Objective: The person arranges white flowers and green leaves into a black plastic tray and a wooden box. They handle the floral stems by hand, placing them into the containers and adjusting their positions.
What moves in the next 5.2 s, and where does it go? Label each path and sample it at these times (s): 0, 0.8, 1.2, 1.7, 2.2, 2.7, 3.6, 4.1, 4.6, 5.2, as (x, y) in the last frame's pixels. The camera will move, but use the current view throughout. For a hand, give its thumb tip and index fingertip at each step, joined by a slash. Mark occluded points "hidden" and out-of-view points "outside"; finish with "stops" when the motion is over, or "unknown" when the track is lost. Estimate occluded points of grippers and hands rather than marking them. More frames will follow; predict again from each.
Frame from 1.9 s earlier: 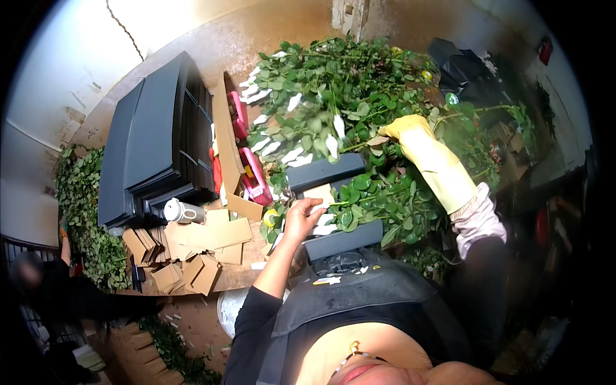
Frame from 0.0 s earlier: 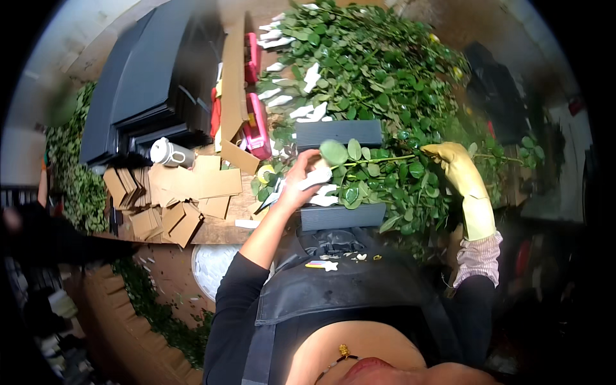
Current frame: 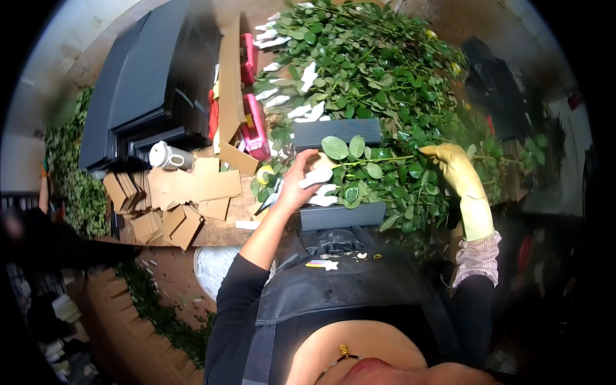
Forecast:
long-stemmed rose: (399, 158) (378, 172) hidden hidden hidden hidden hidden hidden hidden hidden
long-stemmed rose: hidden (393, 12) (389, 27) (412, 104) (404, 101) hidden hidden hidden hidden hidden
long-stemmed rose: hidden hidden (368, 51) (368, 51) (375, 63) (381, 75) (342, 115) hidden hidden hidden
long-stemmed rose: hidden hidden hidden hidden hidden hidden (349, 30) (347, 11) (353, 20) hidden
left hand: (323, 181)/(314, 152) (325, 191)/(326, 171) (322, 197)/(321, 179) (318, 204)/(318, 181) (317, 202)/(318, 180) (319, 200)/(319, 178) (321, 197)/(316, 180) (323, 192)/(321, 172) (324, 196)/(322, 176) (324, 190)/(322, 170)
right hand: (435, 162)/(425, 150) (436, 124)/(427, 106) (365, 36)/(371, 27) (391, 114)/(391, 113) (355, 52)/(347, 39) (384, 85)/(382, 82) (351, 30)/(354, 24) (359, 14)/(357, 14) (370, 32)/(370, 29) (375, 40)/(369, 34)

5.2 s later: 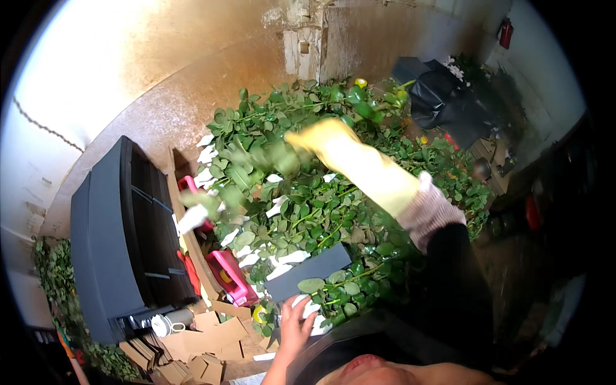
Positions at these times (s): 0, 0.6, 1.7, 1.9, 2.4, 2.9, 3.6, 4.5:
long-stemmed rose: (289, 144) (359, 248) (362, 277) (362, 277) (362, 277) (362, 277) (362, 277) hidden
long-stemmed rose: hidden hidden hidden (279, 142) (257, 118) (294, 127) hidden hidden
long-stemmed rose: hidden hidden hidden hidden hidden hidden (361, 202) (378, 237)
left hand: (317, 314)/(308, 298) (307, 301)/(293, 294) (314, 308)/(297, 290) (317, 313)/(299, 296) (316, 315)/(298, 297) (312, 303)/(296, 285) (312, 300)/(294, 281) (317, 296)/(305, 284)
right hand: (307, 147)/(298, 140) (378, 249)/(359, 248) (290, 124)/(289, 117) (284, 148)/(280, 145) (273, 118)/(262, 116) (302, 127)/(296, 126) (373, 219)/(363, 198) (403, 253)/(390, 231)

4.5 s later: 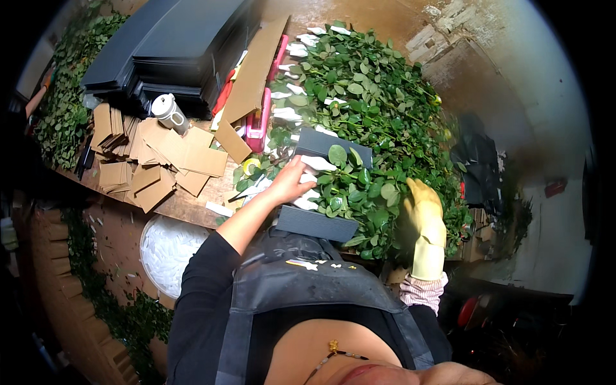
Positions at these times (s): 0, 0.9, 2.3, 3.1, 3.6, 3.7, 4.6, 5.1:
long-stemmed rose: (390, 178) (373, 176) (360, 176) stops
bunch of white mesh bud sleeves: (310, 183) (302, 178) (288, 186) (263, 175) (277, 188) (276, 188) (313, 163) (292, 188)
left hand: (313, 185)/(311, 168) (285, 160)/(288, 164) (291, 183)/(281, 185) (263, 167)/(257, 177) (295, 196)/(287, 200) (279, 184)/(278, 192) (318, 180)/(317, 176) (292, 190)/(290, 181)
right hand: (401, 201)/(405, 176) (337, 175)/(338, 171) (323, 195)/(334, 175) (322, 200)/(334, 165) (320, 213)/(320, 205) (319, 213)/(319, 206) (332, 192)/(334, 187) (345, 186)/(342, 177)

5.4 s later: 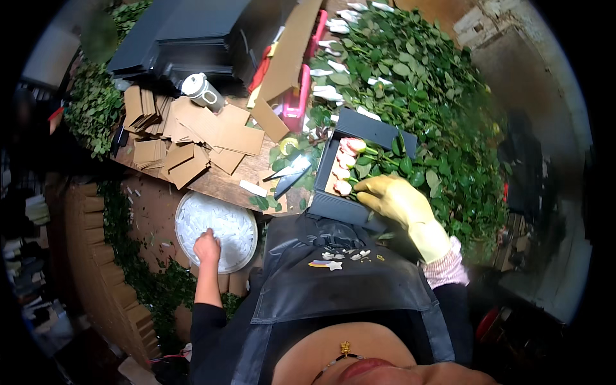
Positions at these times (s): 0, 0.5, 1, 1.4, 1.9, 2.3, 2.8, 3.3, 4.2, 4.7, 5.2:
left hand: (221, 238)/(211, 231) (320, 185)/(327, 150) (329, 188)/(333, 149) (328, 196)/(332, 166) (336, 189)/(336, 177) (339, 188)/(336, 160) (343, 180)/(342, 168) (344, 177)/(342, 166) (349, 166)/(344, 154) stops
right hand: (365, 197)/(362, 187) (348, 196)/(351, 190) (341, 201)/(343, 197) (353, 191)/(352, 182) (355, 187)/(356, 179) (354, 176)/(353, 170) (358, 168)/(366, 159) (358, 162)/(364, 158) (376, 166)/(371, 155) (371, 162)/(362, 157) (356, 159)/(353, 151)

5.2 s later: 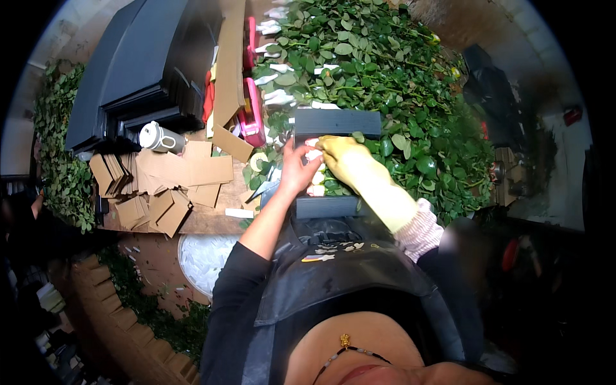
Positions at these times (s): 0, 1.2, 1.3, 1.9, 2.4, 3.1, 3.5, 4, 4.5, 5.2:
brown cardboard piece: (233, 143) (224, 140) (222, 143) (311, 172) (326, 168) (321, 170) (326, 164) (322, 146) hidden hidden
left hand: (321, 160)/(312, 149) (241, 147)/(227, 143) (237, 150)/(224, 144) (301, 195)/(289, 159) (276, 170)/(275, 156) (322, 192)/(322, 147) (322, 178)/(325, 145) (322, 185)/(335, 172) (328, 180)/(335, 167) (319, 175)/(315, 173)
right hand: (326, 154)/(320, 147) (356, 163)/(351, 147) (356, 163)/(352, 148) (349, 167)/(342, 169) (339, 160)/(342, 170) (361, 221)/(365, 226) (346, 183)/(346, 163) (340, 156)/(344, 152) (338, 147)/(331, 144) (341, 162)/(329, 152)

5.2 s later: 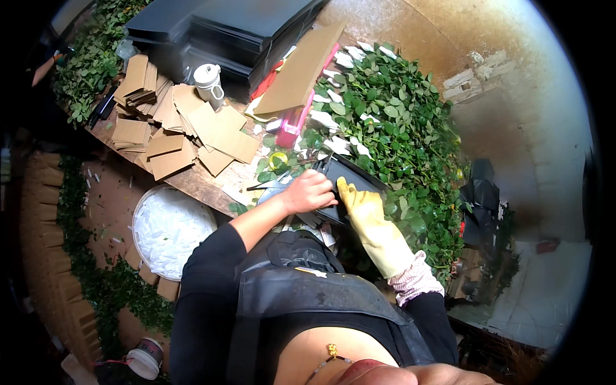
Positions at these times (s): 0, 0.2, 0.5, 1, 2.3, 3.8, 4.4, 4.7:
dark metal stapler: (274, 188) (274, 188) (280, 186) (301, 176) (296, 207) (368, 203) (387, 237) (387, 235)
left hand: (327, 198)/(325, 194) (283, 194)/(278, 176) (270, 208)/(268, 181) (278, 191)/(291, 176) (286, 193)/(286, 188) (343, 232)/(349, 187) (336, 218)/(357, 193) (336, 217)/(356, 196)
right hand: (351, 196)/(345, 183) (351, 205)/(343, 186) (351, 208)/(344, 189) (343, 209)/(341, 190) (350, 206)/(344, 187) (339, 229)/(353, 200) (368, 258)/(371, 252) (369, 253)/(375, 242)

